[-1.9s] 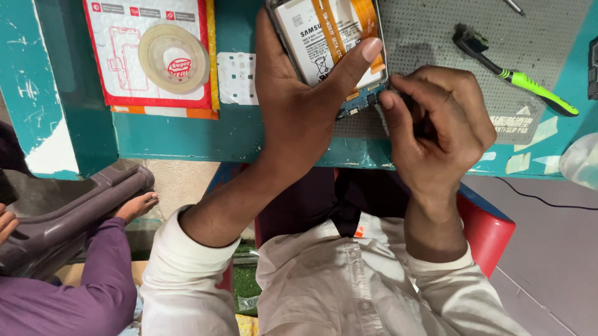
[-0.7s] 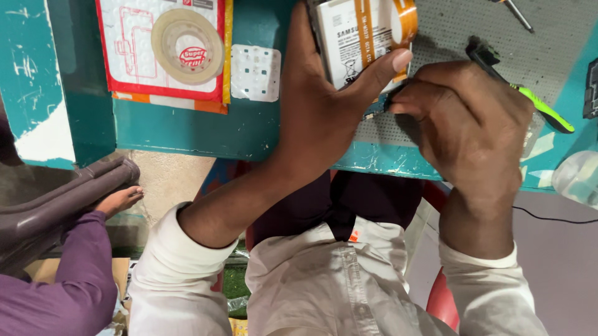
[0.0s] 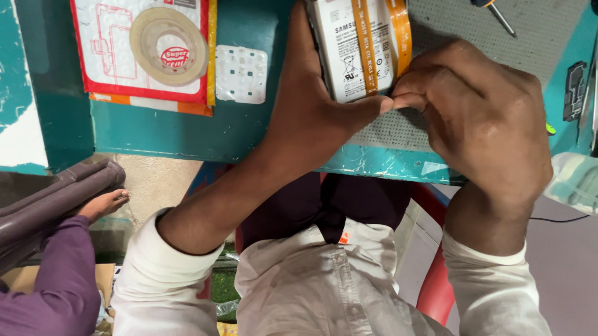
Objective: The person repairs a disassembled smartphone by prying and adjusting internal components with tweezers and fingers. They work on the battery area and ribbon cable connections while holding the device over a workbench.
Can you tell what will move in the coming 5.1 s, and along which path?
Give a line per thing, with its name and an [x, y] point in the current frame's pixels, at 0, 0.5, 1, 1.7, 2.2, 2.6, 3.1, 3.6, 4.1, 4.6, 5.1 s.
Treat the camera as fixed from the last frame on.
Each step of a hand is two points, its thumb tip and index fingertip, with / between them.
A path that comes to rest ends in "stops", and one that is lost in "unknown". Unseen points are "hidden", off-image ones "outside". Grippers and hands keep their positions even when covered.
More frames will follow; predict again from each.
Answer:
opened Samsung smartphone: [355, 33] [348, 31] [347, 29] [349, 27] [350, 27] [350, 25] [356, 21] [364, 20] stops
left hand: [388, 103]/[333, 7] [377, 96]/[332, 12] [384, 89]/[336, 14] [388, 90]/[341, 15] [387, 90]/[339, 13] [386, 92]/[336, 10] [386, 93]/[333, 4] [382, 92]/[344, 6] [378, 89]/[344, 11] [382, 90]/[345, 10] [383, 92]/[341, 0]
right hand: [391, 89]/[411, 87] [390, 103]/[408, 86] [388, 112]/[421, 89] [377, 121]/[408, 95] [372, 123]/[402, 92] [373, 128]/[404, 86] [411, 98]/[445, 63] [389, 11]/outside [395, 13]/outside [394, 6]/[409, 3] outside

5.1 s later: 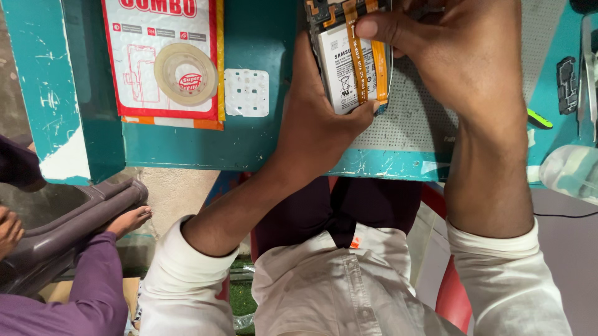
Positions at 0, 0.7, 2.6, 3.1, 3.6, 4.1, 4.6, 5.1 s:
opened Samsung smartphone: [350, 43] [347, 43] [339, 38] [339, 34] [340, 38] [339, 43] [342, 46] [343, 48]
plain orange ribbon cable: [379, 54] [377, 53] hidden [398, 66] stops
dark blue and orange screwdriver: [464, 17] [464, 17] [464, 17] [464, 17] [464, 17] [436, 53] [432, 42] [432, 42]
left hand: [375, 102]/[331, 27] [375, 103]/[330, 34] [381, 98]/[335, 29] [382, 96]/[334, 26] [372, 82]/[329, 17] [369, 86]/[333, 40] [370, 86]/[335, 39] [372, 86]/[335, 34]
right hand: [371, 22]/[387, 21] [390, 22]/[401, 5] unknown

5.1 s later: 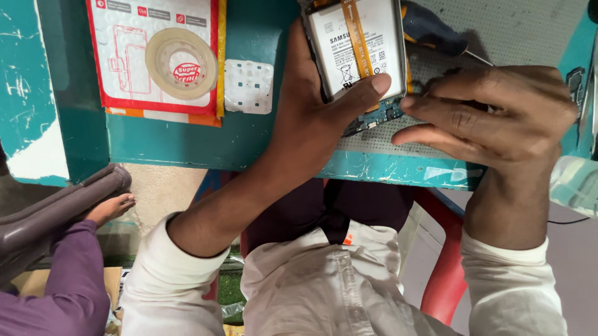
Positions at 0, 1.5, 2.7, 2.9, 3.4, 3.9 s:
right hand: [396, 140]/[415, 106] [382, 146]/[406, 110] [385, 111]/[399, 97] [390, 101]/[402, 92] [399, 91]/[420, 83] [397, 89]/[409, 80]

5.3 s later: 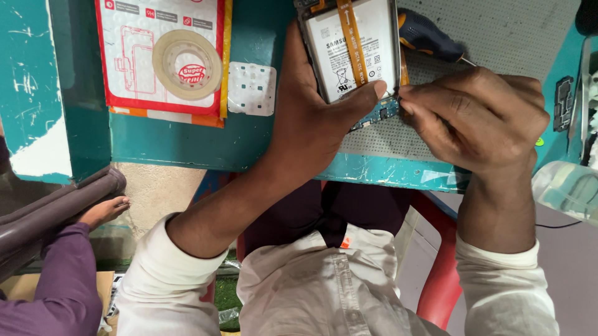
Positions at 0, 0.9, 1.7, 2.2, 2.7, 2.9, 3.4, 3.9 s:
right hand: [397, 95]/[412, 86] [397, 84]/[411, 81] [386, 104]/[390, 95] [386, 110]/[394, 102] [388, 104]/[399, 92] [382, 111]/[393, 97] [383, 112]/[390, 92] [391, 103]/[401, 98]

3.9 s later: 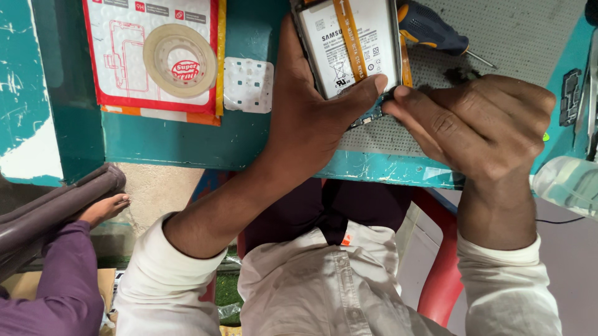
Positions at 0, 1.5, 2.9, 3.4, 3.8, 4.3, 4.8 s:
left hand: [378, 81]/[342, 28] [378, 80]/[341, 32] [386, 92]/[327, 19] [383, 93]/[324, 20] [380, 91]/[319, 12] stops
right hand: [392, 101]/[403, 96] [398, 84]/[397, 84] [407, 78]/[415, 72] [401, 83]/[413, 79] [431, 74]/[434, 72] [398, 83]/[421, 62] [403, 75]/[418, 63]

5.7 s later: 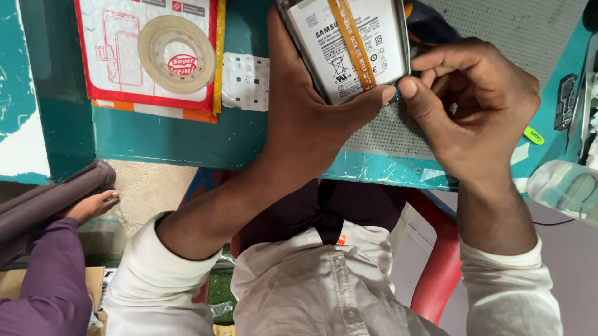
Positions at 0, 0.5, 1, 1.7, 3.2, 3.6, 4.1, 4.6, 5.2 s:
opened Samsung smartphone: [344, 28] [345, 30] [344, 29] [349, 33] [315, 12] [316, 7] [328, 7] [330, 11] [330, 20]
metal tweezers: [578, 101] [578, 101] [578, 101] [578, 101] [577, 80] [558, 104] [524, 150] [457, 145] [453, 144]
left hand: [388, 88]/[325, 7] [386, 92]/[331, 15] [388, 92]/[331, 6] [385, 93]/[329, 10] [362, 95]/[305, 4] [372, 89]/outside [369, 78]/outside [368, 77]/[318, 6] [368, 81]/[313, 1]
right hand: [406, 78]/[425, 61] [407, 80]/[413, 70] [417, 78]/[417, 68] [407, 84]/[414, 69] [570, 111]/[571, 93] [554, 104]/[561, 92] [508, 134]/[537, 143] [446, 143]/[470, 156] [438, 137]/[462, 150]

